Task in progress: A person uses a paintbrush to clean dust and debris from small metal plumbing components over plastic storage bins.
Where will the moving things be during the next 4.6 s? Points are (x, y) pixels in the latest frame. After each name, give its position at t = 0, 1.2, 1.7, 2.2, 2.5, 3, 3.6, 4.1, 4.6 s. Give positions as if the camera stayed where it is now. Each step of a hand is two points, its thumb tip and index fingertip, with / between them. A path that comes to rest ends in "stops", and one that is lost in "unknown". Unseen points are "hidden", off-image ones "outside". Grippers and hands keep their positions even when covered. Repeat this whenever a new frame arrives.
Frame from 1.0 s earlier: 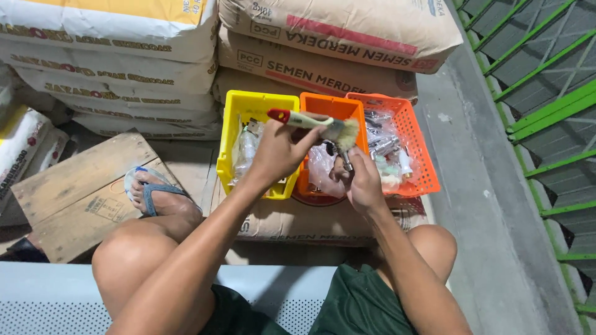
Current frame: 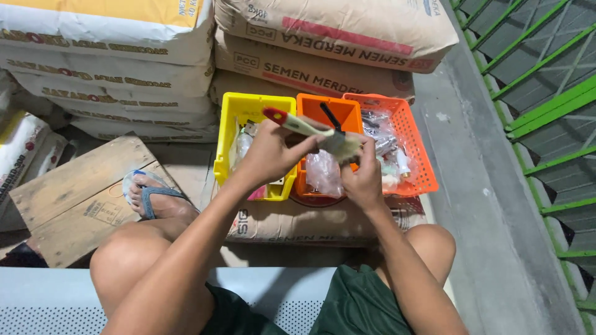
paintbrush with red-tipped cream handle: (312, 129) (317, 132) (316, 134) (340, 116) (365, 106) (386, 156) (381, 162) (389, 160) (387, 165)
metal faucet valve with black lever: (343, 140) hidden (316, 157) (328, 154) (324, 141) (318, 147) (313, 135) (346, 139) (342, 143)
left hand: (324, 142)/(328, 130) (323, 133)/(325, 126) (321, 131)/(317, 141) (326, 171)/(336, 144) (323, 153)/(325, 135) (321, 157)/(326, 138) (331, 136)/(321, 140) (329, 122)/(322, 133) (303, 143)/(312, 122)
right hand: (340, 157)/(347, 137) (340, 156)/(346, 140) (329, 183)/(324, 150) (356, 138)/(344, 143) (371, 133)/(362, 130) (353, 142)/(365, 146) (354, 148)/(355, 117) (362, 142)/(354, 134) (361, 144)/(352, 144)

